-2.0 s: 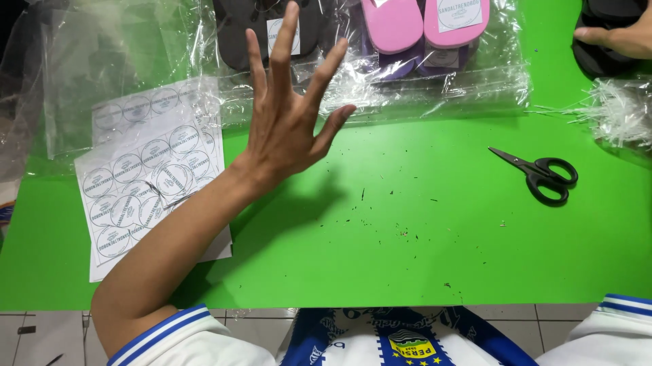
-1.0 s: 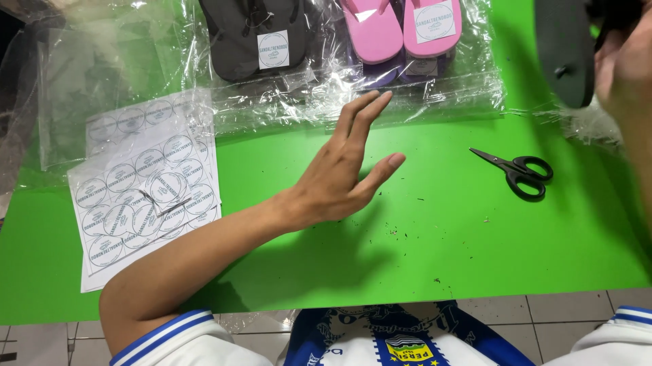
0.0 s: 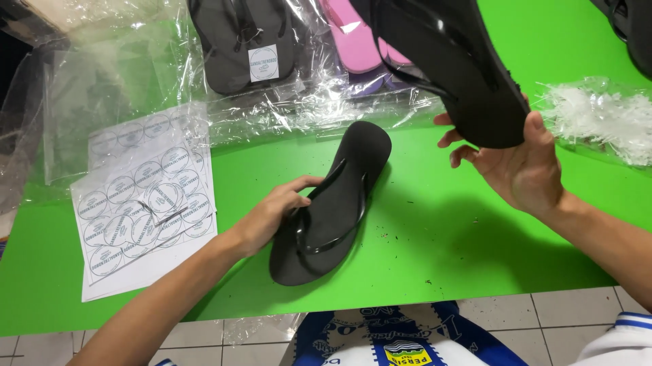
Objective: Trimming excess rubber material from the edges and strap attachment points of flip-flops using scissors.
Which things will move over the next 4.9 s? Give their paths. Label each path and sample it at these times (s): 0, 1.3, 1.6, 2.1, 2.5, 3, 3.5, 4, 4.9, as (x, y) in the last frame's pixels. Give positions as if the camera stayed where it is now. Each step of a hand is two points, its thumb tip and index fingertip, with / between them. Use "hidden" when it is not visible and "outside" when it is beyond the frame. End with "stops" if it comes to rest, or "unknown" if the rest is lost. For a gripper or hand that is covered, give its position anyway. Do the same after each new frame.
black flip-flop: (448, 56) (350, 105) (334, 105) (326, 105) (317, 111) (314, 118) (312, 122) (321, 126) (327, 131)
black flip-flop: (333, 205) (301, 235) stops
black-handled scissors: (489, 171) (489, 171) (489, 171) (490, 169) (439, 181) (424, 189) (421, 194) (420, 196) (416, 196)
left hand: (308, 196)/(333, 191) (386, 176)/(378, 150) (375, 170)/(371, 145) (374, 169)/(374, 151) (372, 169)/(372, 156) (373, 176)/(376, 163) (374, 178)/(377, 168) (379, 183)/(383, 171) (382, 191)/(387, 178)
right hand: (526, 116)/(472, 84) (420, 194)/(407, 191) (516, 176)/(514, 154) (527, 190)/(508, 153) (461, 206)/(443, 174) (431, 226)/(435, 188) (427, 228)/(434, 197) (425, 231)/(433, 200) (421, 232)/(434, 202)

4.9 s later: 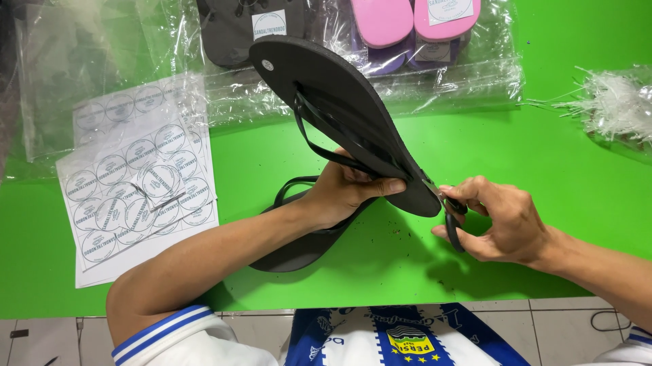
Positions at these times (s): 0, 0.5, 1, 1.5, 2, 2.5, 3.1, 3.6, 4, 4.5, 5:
black flip-flop: (344, 120) (347, 123) (351, 126) (348, 126) (357, 127) (364, 129) (373, 128) (376, 129) (346, 121) (335, 122) (332, 123)
black-handled scissors: (444, 202) (446, 207) (445, 206) (446, 204) (445, 207) (463, 187) (467, 168) (465, 164) (460, 197) (460, 203) (463, 203)
left hand: (401, 189)/(406, 174) (402, 193)/(409, 177) (404, 195)/(409, 178) (403, 194)/(409, 177) (407, 199)/(412, 182) (408, 199)/(412, 181) (410, 198)/(418, 177) (411, 201)/(417, 181) (399, 187)/(402, 171) (394, 183)/(401, 171) (394, 182)/(400, 169)
right hand: (437, 232)/(453, 200) (440, 234)/(455, 202) (438, 225)/(454, 198) (440, 234)/(452, 193) (436, 228)/(450, 196) (455, 217)/(456, 174) (443, 203)/(457, 166) (442, 193)/(454, 160) (448, 228)/(461, 187) (446, 234)/(472, 204) (453, 239)/(473, 202)

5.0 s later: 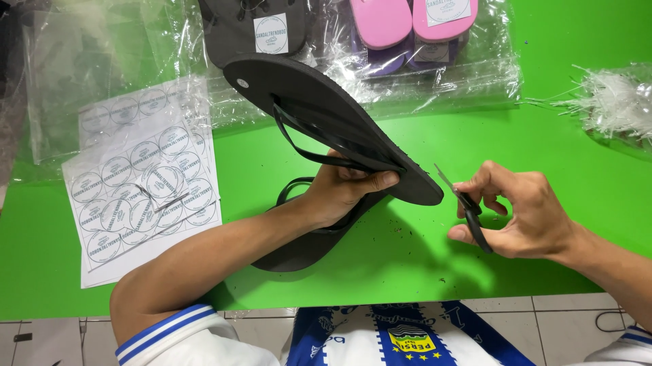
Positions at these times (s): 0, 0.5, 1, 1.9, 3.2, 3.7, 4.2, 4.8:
black flip-flop: (332, 122) (337, 125) (338, 127) (341, 128) (350, 132) (356, 134) (368, 128) (413, 128)
black-handled scissors: (463, 199) (455, 204) (456, 205) (458, 204) (448, 202) (460, 188) (453, 155) (529, 112)
left hand: (393, 180)/(399, 167) (397, 184)/(403, 172) (399, 188)/(405, 174) (400, 190)/(405, 175) (405, 197)/(412, 183) (408, 199)/(415, 185) (407, 196)/(413, 176) (391, 173)/(407, 172)
right hand: (453, 235)/(472, 199) (445, 237)/(464, 200) (447, 240)/(469, 203) (447, 237)/(465, 199) (434, 234)/(459, 199) (444, 218)/(454, 184) (429, 181)/(442, 148) (481, 141)/(521, 88)

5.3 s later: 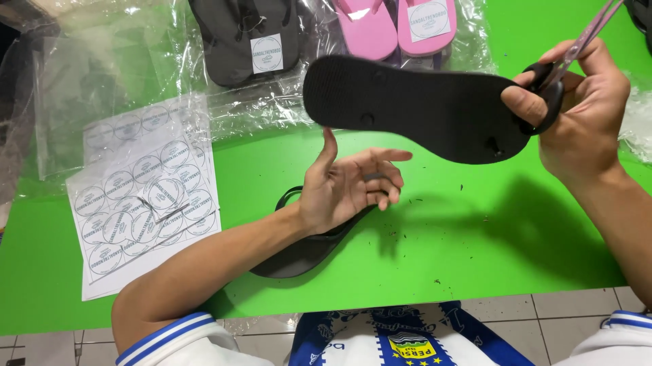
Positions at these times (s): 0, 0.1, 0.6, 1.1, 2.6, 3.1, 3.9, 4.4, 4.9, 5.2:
black flip-flop: (420, 107) (419, 105) (353, 137) (368, 108) (352, 106) (349, 108) (350, 106) (360, 103) (376, 106) (374, 108)
black-handled scissors: (559, 71) (551, 79) (479, 128) (471, 139) (454, 156) (451, 156) (444, 190) (438, 196) stops
left hand: (326, 130)/(409, 160) (349, 140)/(395, 149) (403, 199)/(412, 176) (385, 172)/(391, 153) (381, 164)/(352, 135) (376, 178)/(397, 154) (393, 185)/(395, 173) (390, 194)/(392, 179) (389, 204)/(398, 183) (390, 204)/(397, 184)
right hand: (507, 93)/(547, 60) (501, 102)/(533, 71) (440, 148)/(461, 126) (431, 161)/(450, 135) (417, 180)/(436, 151) (417, 186)/(433, 156) (449, 226)/(459, 181) (445, 221)/(450, 185) (447, 196)/(446, 183) (449, 197)/(443, 184)

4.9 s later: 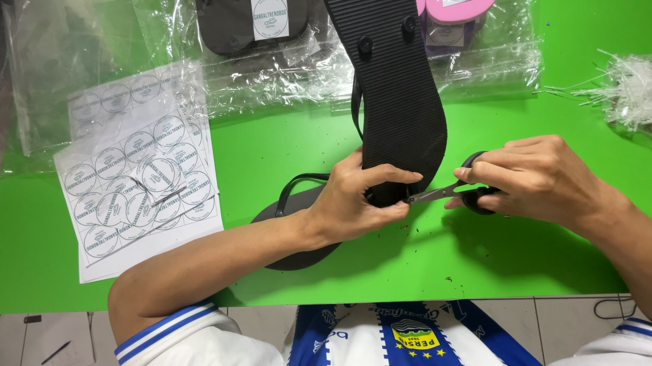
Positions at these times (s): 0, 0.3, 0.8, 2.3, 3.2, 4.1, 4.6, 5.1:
black flip-flop: (397, 86) (396, 88) (398, 88) (404, 93) (399, 92) (410, 97) (402, 94) (387, 103)
black-handled scissors: (453, 190) (454, 191) (456, 194) (454, 200) (452, 199) (455, 200) (456, 197) (470, 181)
left hand: (405, 198)/(418, 177) (406, 198)/(417, 178) (408, 199)/(419, 179) (410, 207)/(419, 189) (405, 201)/(415, 182) (411, 209)/(421, 190) (413, 205)/(423, 184) (419, 191)/(422, 178)
right hand: (468, 189)/(468, 175) (471, 190)/(465, 176) (464, 208)/(480, 182) (472, 205)/(466, 181) (449, 220)/(467, 184) (472, 198)/(467, 181) (465, 200)/(474, 181) (462, 208)/(486, 170)

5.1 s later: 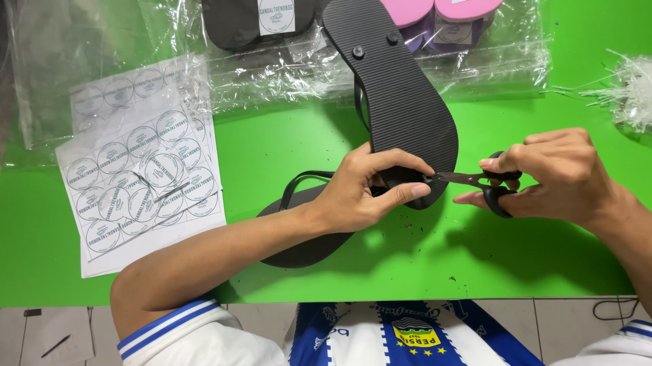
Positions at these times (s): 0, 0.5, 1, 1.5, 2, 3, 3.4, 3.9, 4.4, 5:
black flip-flop: (395, 100) (402, 101) (401, 95) (394, 101) (394, 102) (397, 103) (401, 107) stops
black-handled scissors: (476, 180) (464, 183) (469, 184) (462, 181) (459, 176) (460, 177) (465, 177) stops
left hand: (425, 189)/(429, 177) (419, 175)/(422, 183) (410, 160)/(406, 181) (420, 185)/(426, 165) (418, 180)/(416, 178) (420, 181)/(417, 180) (421, 183)/(418, 185) stops
right hand: (467, 207)/(492, 169) (469, 186)/(479, 168) (465, 192)/(487, 173) (455, 190)/(484, 172) (471, 180)/(482, 167) (456, 186)/(494, 177) (477, 184)/(483, 167) (476, 182)/(490, 170) (477, 186)/(486, 166) (478, 180)/(490, 172)

